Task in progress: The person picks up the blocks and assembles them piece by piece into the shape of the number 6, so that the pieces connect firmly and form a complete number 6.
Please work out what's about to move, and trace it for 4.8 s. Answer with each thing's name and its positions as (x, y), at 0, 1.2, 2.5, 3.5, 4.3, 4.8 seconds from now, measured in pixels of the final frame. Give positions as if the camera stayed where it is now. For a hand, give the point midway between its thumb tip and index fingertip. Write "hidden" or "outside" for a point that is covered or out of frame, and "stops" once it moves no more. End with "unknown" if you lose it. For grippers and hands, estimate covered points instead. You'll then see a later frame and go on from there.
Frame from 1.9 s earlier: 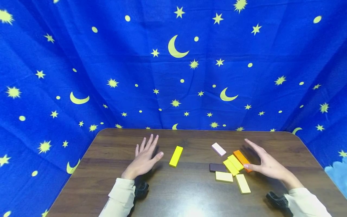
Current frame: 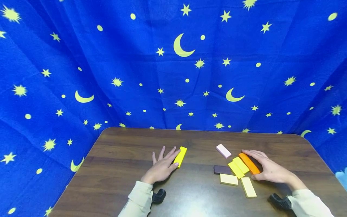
orange block: (249, 163) (248, 160) (227, 148) (209, 142) (199, 139) (195, 139)
right hand: (245, 165) (245, 162) (225, 149) (207, 142) (197, 139) (193, 138)

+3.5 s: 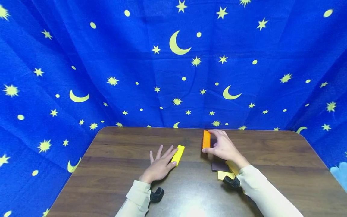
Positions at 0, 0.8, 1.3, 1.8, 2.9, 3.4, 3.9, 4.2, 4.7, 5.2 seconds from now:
orange block: (207, 140) (196, 137) (192, 137) (188, 137) stops
right hand: (204, 140) (194, 137) (190, 137) (186, 136) (185, 137) (185, 137) (187, 137) (188, 137) (188, 136) (193, 133)

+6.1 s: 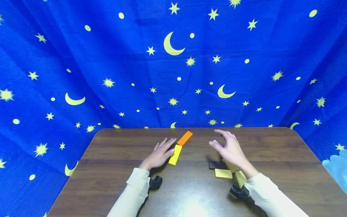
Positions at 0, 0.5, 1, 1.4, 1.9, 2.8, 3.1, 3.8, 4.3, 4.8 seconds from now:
pale pink block: (218, 146) (218, 146) (218, 146) (218, 146) (218, 146) (218, 147) (217, 146) (210, 151) (202, 157) (194, 163)
right hand: (212, 136) (221, 141) (219, 146) (217, 148) (216, 148) (216, 148) (216, 148) (207, 152) (200, 159) (191, 164)

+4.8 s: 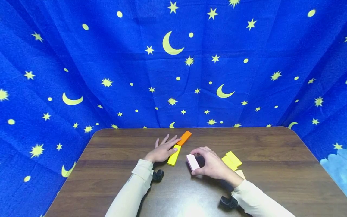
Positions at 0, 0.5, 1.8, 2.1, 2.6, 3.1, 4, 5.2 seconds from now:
pale pink block: (193, 163) (184, 169) (174, 174) (173, 174) stops
right hand: (190, 164) (181, 171) (171, 176) (171, 177) (169, 177) (169, 176) (168, 176) (200, 162)

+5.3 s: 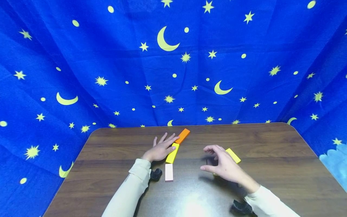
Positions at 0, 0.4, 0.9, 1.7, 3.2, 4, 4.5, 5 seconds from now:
right hand: (201, 159) (214, 155) (224, 150) (229, 154) (230, 157) (229, 157) (231, 155) (226, 157)

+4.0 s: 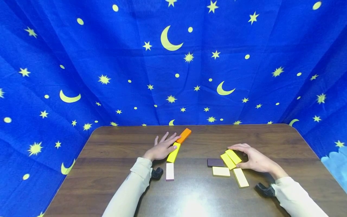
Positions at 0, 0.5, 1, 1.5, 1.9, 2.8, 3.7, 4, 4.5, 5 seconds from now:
yellow block: (233, 157) (235, 154) (230, 155) (221, 162) (210, 169) (190, 179) (180, 189) (178, 190) stops
right hand: (231, 157) (232, 155) (227, 157) (219, 163) (208, 170) (188, 182) (177, 192) (175, 193) stops

